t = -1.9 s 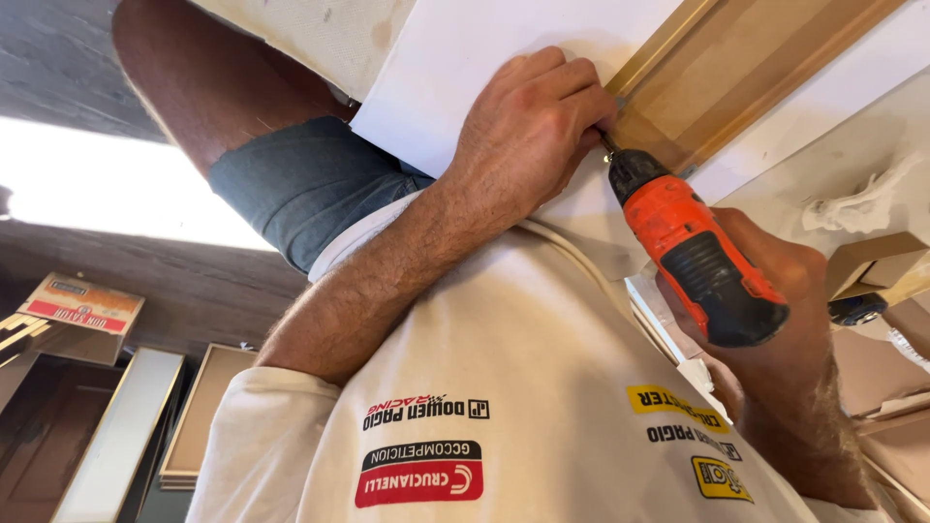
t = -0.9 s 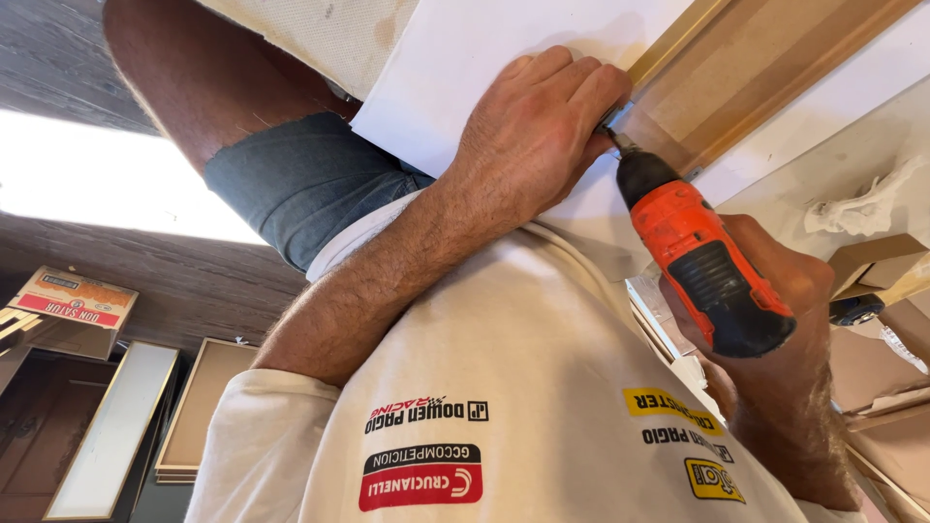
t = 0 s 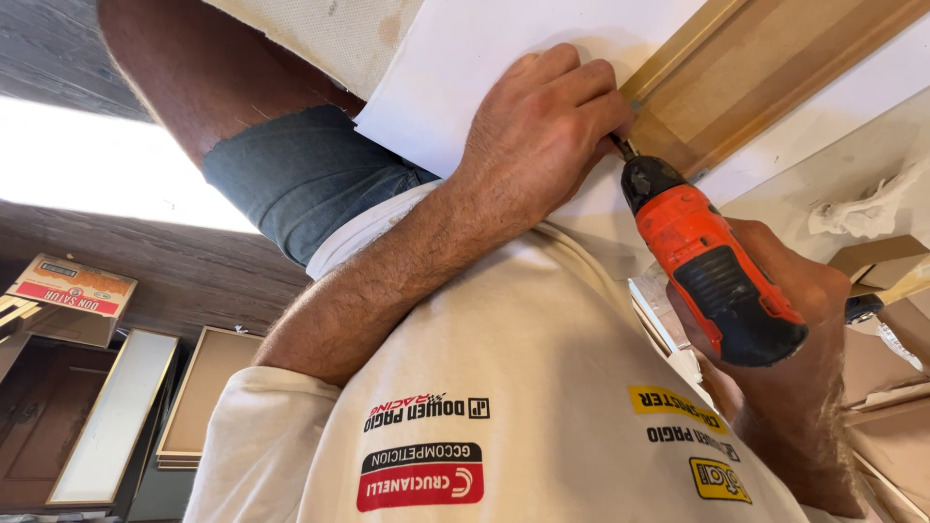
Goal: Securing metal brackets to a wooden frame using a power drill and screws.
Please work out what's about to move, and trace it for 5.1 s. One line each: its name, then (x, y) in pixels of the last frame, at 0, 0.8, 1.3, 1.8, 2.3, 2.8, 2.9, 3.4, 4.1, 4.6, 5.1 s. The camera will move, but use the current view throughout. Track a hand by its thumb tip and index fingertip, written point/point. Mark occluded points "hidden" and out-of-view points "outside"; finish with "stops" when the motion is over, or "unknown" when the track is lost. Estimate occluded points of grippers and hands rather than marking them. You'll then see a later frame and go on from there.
orange and black cordless drill: (706, 261) (708, 261) (700, 260) (689, 262) (692, 260) (692, 256) (691, 257) (690, 257) (690, 255) (669, 260) (877, 243)
left hand: (619, 121)/(613, 133) (609, 127)/(614, 124) (603, 125)/(613, 119) (605, 107)/(606, 123) (604, 116)/(602, 125) (604, 119)/(601, 123) (603, 119)/(601, 125) (599, 126)/(619, 90) (594, 99)/(611, 93) (592, 155)/(593, 125) (518, 138)/(516, 94)
right hand: (701, 270)/(701, 252) (687, 262)/(702, 255) (685, 278)/(691, 245) (688, 276)/(682, 243) (694, 278)/(684, 246) (709, 271)/(698, 265) (706, 272)/(699, 267) (696, 274)/(686, 243) (673, 265)/(685, 246) (658, 279)/(682, 264) (815, 255)/(805, 222)

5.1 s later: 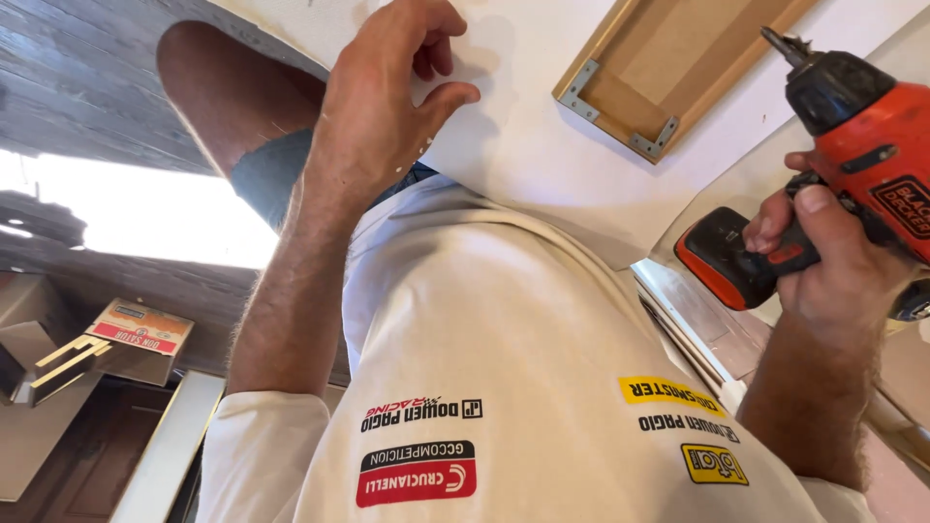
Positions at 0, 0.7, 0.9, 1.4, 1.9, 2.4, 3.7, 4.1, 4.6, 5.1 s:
orange and black cordless drill: (872, 167) (769, 200) (748, 212) (714, 229) (717, 229) (732, 220) (724, 219) (714, 193) (707, 190) (696, 196)
small screw: hidden hidden hidden (603, 147) (611, 160) (578, 135) (581, 111) (572, 104) (572, 101) hidden
left hand: (474, 95)/(455, 40) (647, 128)/(655, 80) (648, 142)/(665, 119) (609, 134)/(608, 135) (608, 154)/(606, 154) (557, 118)/(559, 107) (560, 147)/(568, 105) (578, 115)/(562, 82) (584, 103)/(551, 88) (586, 102)/(551, 87)
right hand: (805, 190)/(792, 160) (708, 222)/(696, 192) (687, 231)/(696, 237) (666, 236)/(689, 233) (665, 238)/(694, 240) (672, 236)/(676, 233) (693, 236)/(695, 218) (669, 212)/(699, 217) (665, 213)/(691, 202) (663, 219)/(689, 195)

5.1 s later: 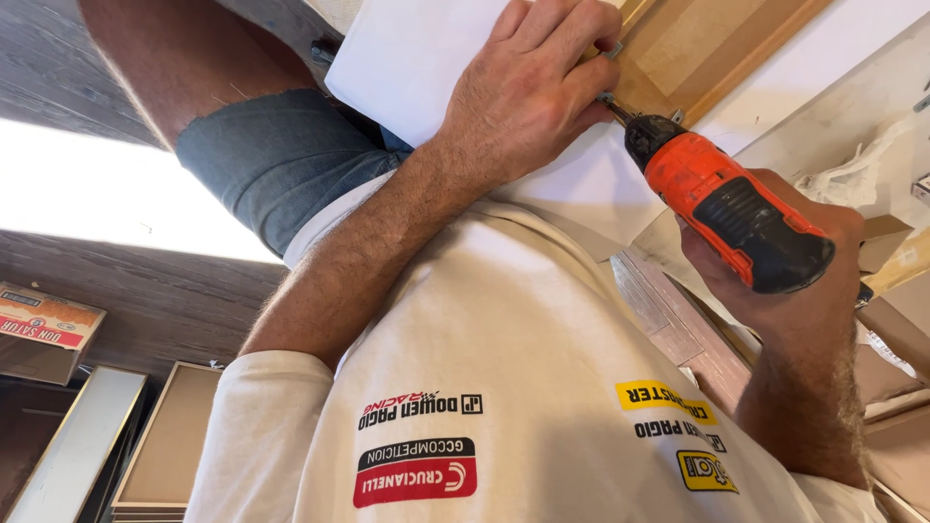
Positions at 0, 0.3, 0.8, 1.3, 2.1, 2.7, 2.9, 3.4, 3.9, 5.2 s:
orange and black cordless drill: (722, 200) (724, 199) (724, 201) (722, 199) (739, 172) (745, 160) (742, 160) (739, 159) (726, 164) (735, 231)
left hand: (624, 100)/(599, 80) (622, 103)/(597, 80) (621, 105)/(597, 79) (619, 101)/(593, 76) (609, 87)/(580, 73) (599, 54)/(570, 74) (601, 63)/(571, 74) (601, 65)/(571, 76) (601, 68)/(570, 75) (611, 117)/(606, 122)
right hand: (688, 222)/(713, 199) (688, 221)/(714, 202) (692, 222)/(714, 198) (696, 217)/(719, 195) (715, 199)/(733, 187) (725, 182)/(741, 181) (721, 182)/(750, 187) (707, 183)/(740, 191) (703, 188)/(732, 180) (682, 234)/(703, 233)

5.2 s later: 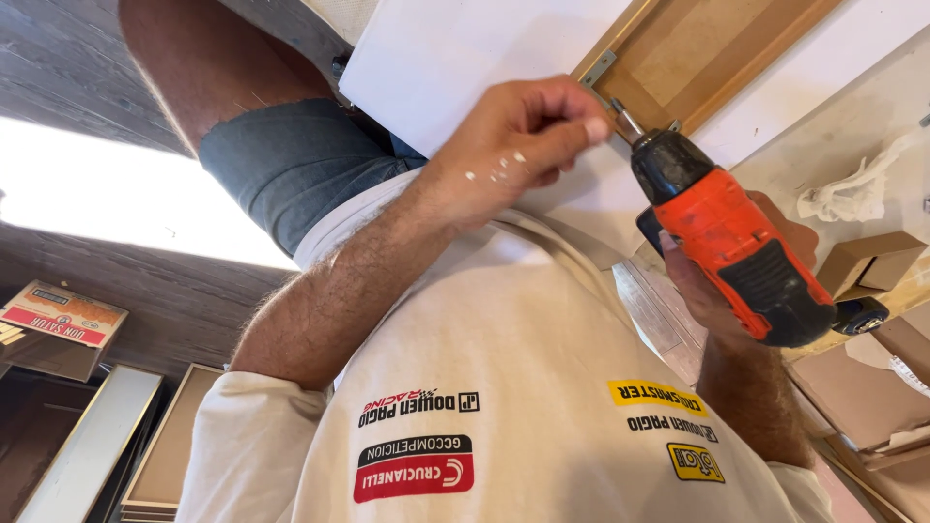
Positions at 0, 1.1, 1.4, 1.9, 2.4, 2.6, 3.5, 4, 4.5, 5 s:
orange and black cordless drill: (727, 240) (679, 265) (703, 241) (711, 194) (709, 197) (710, 199) (711, 181) (717, 177) (710, 172) (872, 197)
small screw: (610, 123) (574, 145) (577, 129) (587, 94) (588, 95) (589, 96) (580, 96) (580, 100) hidden hidden
left hand: (602, 128)/(599, 133) (574, 131)/(567, 141) (575, 134)/(573, 121) (601, 109)/(586, 54) (604, 97)/(586, 59) (605, 99)/(587, 61) (591, 92)/(574, 54) (577, 67)/(572, 57) (585, 73)/(569, 58) (605, 87)/(599, 67)
right hand: (676, 242)/(697, 242) (677, 229)/(672, 213) (677, 235)/(696, 212) (674, 207)/(704, 196) (676, 214)/(703, 178) (679, 213)/(701, 176) (695, 204)/(721, 199) (699, 196)/(729, 188) (692, 191)/(722, 181) (808, 189)/(822, 183)

